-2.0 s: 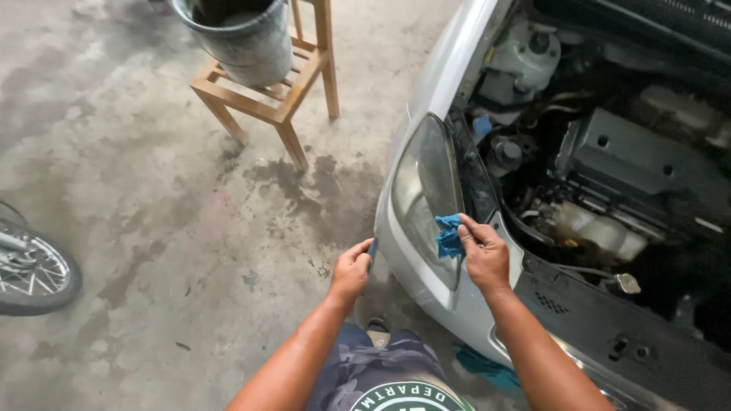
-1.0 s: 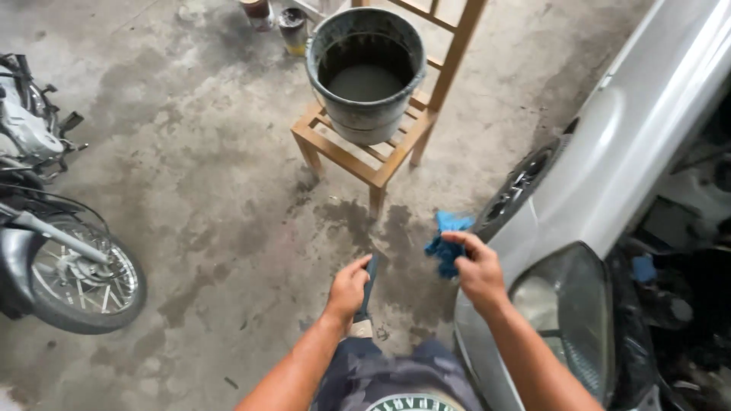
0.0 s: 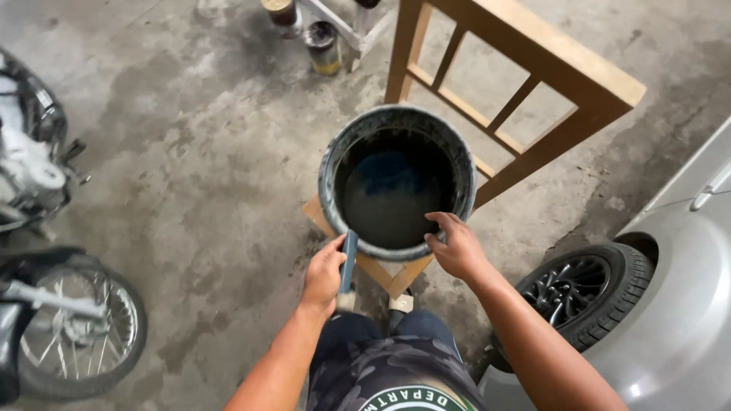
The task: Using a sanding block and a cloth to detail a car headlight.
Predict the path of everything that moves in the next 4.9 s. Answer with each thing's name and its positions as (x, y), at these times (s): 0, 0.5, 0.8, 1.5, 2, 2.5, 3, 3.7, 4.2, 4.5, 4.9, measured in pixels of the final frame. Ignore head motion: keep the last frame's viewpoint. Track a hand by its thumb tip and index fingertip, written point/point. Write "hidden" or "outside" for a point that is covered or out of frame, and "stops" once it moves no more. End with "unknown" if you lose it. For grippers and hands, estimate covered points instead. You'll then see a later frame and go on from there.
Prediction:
blue cloth: (391, 175) (391, 175) (391, 175) (400, 153) (417, 175) (411, 170) (417, 175) (433, 162) (391, 140) (422, 167) (414, 178)
dark gray sanding block: (348, 261) (358, 214) (357, 212) (364, 201) (369, 194) (387, 198) (380, 174) (404, 169) (390, 175) (381, 180) (384, 178)
left hand: (342, 255)/(351, 237) (355, 206)/(364, 195) (354, 204)/(366, 194) (387, 155)/(397, 156) (368, 182)/(382, 178) (393, 177)/(410, 173) (374, 163)/(390, 152) (397, 172)/(415, 163) (388, 153)/(409, 156) (377, 168)/(398, 160) (382, 164)/(400, 158)
right hand: (428, 234)/(430, 213) (391, 203)/(401, 183) (387, 234)/(392, 227) (413, 145)/(421, 138) (434, 154)/(427, 171) (420, 151)/(423, 160) (455, 155)/(439, 152) (425, 144)/(422, 153) (377, 120)/(386, 123) (432, 137)/(430, 141) (440, 143)/(421, 161)

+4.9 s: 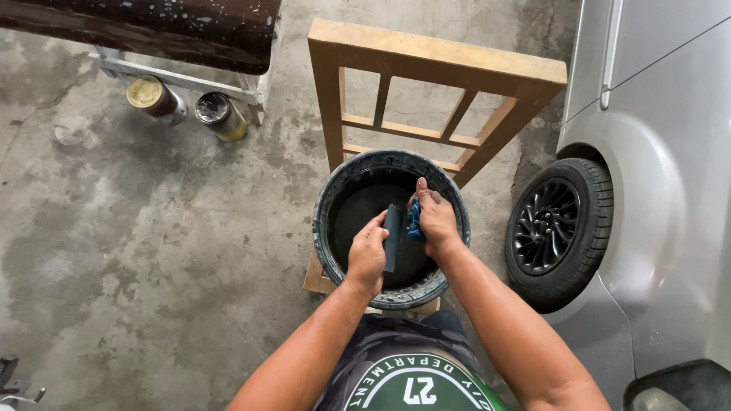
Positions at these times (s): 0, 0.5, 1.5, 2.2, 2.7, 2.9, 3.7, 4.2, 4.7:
blue cloth: (413, 220) (409, 220) outside (690, 368) (693, 369) (667, 386) outside outside outside
dark gray sanding block: (391, 237) (392, 256) outside (632, 377) (647, 370) (646, 373) hidden hidden (730, 391)
left hand: (382, 227)/(393, 211) (388, 239)/(400, 224) outside (638, 371)/(640, 356) (650, 363)/(652, 348) (650, 368)/(650, 348) outside/(721, 397) (718, 410)/outside outside
right hand: (422, 181)/(412, 203) (397, 215)/(408, 206) outside (654, 378)/(692, 370) (675, 389)/(676, 364) outside/(660, 393) outside outside outside

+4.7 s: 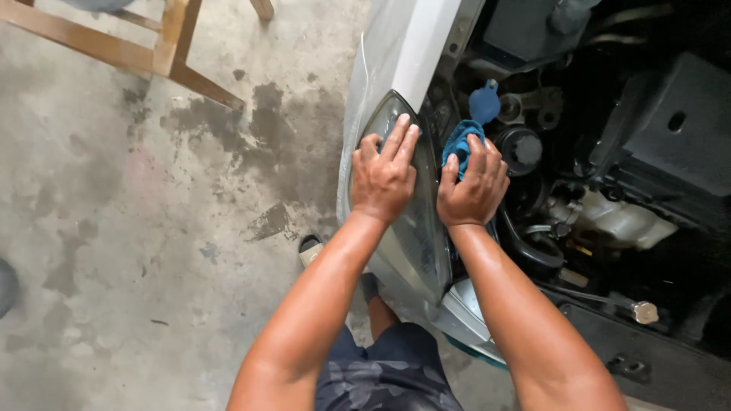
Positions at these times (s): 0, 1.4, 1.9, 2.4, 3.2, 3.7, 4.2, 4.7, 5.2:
dark gray sanding block: (408, 134) (405, 141) (406, 133) (401, 122) (409, 143) (406, 131) (403, 119) (389, 144) (375, 168)
left hand: (406, 166)/(414, 127) (404, 169)/(408, 129) (400, 159)/(406, 118) (402, 153)/(404, 106) (401, 166)/(408, 127) (398, 153)/(409, 116) (400, 148)/(397, 105) (395, 160)/(391, 121) (376, 186)/(374, 150)

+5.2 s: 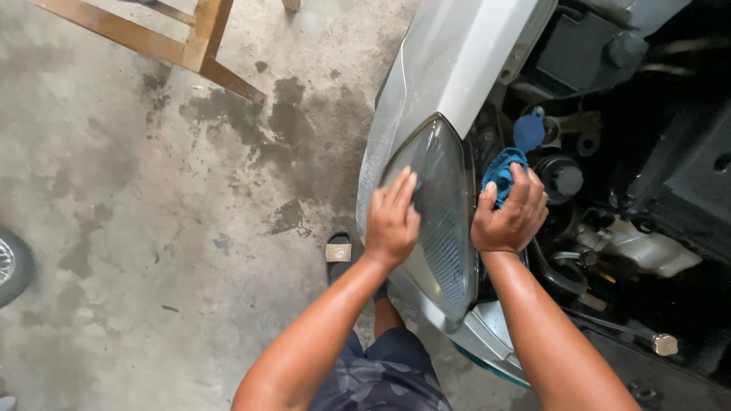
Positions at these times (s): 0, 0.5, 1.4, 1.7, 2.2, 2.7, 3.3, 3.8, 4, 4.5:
dark gray sanding block: (412, 188) (405, 202) (393, 206) (402, 179) (398, 184) (395, 186) (382, 200) (384, 195) (409, 157) (426, 146)
left hand: (412, 205)/(413, 170) (403, 216)/(407, 181) (391, 215)/(393, 185) (400, 191)/(402, 159) (396, 194)/(397, 164) (394, 198)/(395, 168) (382, 208)/(381, 183) (384, 205)/(383, 183) (404, 169)/(405, 143) (420, 163)/(417, 133)

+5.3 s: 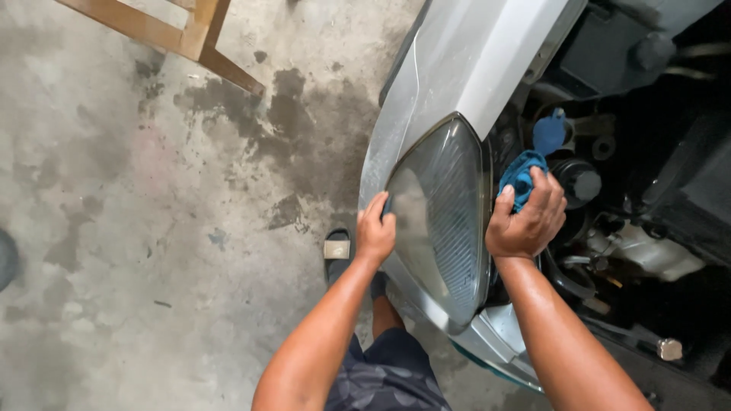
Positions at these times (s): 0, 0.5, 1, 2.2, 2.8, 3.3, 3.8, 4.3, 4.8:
blue cloth: (521, 175) (522, 172) (521, 169) (522, 173) (523, 175) (520, 174) (522, 174) (521, 171) (437, 138)
dark gray sanding block: (385, 208) (392, 203) (411, 207) hidden hidden hidden (458, 204) (411, 223) (372, 239)
left hand: (387, 215)/(384, 193) (394, 211)/(389, 188) (414, 218)/(406, 188) (434, 226)/(442, 191) (441, 234)/(451, 199) (445, 247)/(463, 215) (448, 226)/(459, 190) (432, 282)/(439, 246) (374, 251)/(368, 225)
right hand: (506, 187)/(536, 166) (505, 190)/(535, 169) (505, 186)/(535, 166) (507, 185)/(536, 166) (506, 186)/(534, 168) (503, 188)/(530, 168) (506, 186)/(534, 168) (510, 186)/(531, 167) (418, 165)/(426, 127)

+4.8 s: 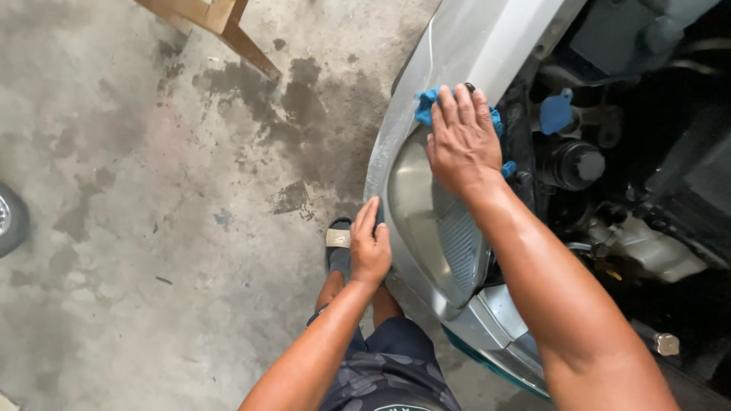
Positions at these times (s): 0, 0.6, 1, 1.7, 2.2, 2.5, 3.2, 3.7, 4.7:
blue cloth: (448, 112) (464, 168) (501, 155) stops
dark gray sanding block: (378, 213) (406, 221) (425, 175) (419, 191) (414, 202) (411, 208) (399, 192) (397, 206) (406, 198)
left hand: (380, 225)/(375, 199) (411, 238)/(403, 211) (426, 186)/(419, 159) (438, 223)/(432, 196) (415, 194)/(411, 168) (414, 221)/(407, 197) (400, 202)/(396, 180) (400, 215)/(394, 194) (409, 211)/(402, 189)
right hand: (428, 138)/(438, 101) (468, 207)/(485, 171) (475, 196)/(503, 166) (474, 192)/(490, 161) (473, 195)/(489, 166) stops

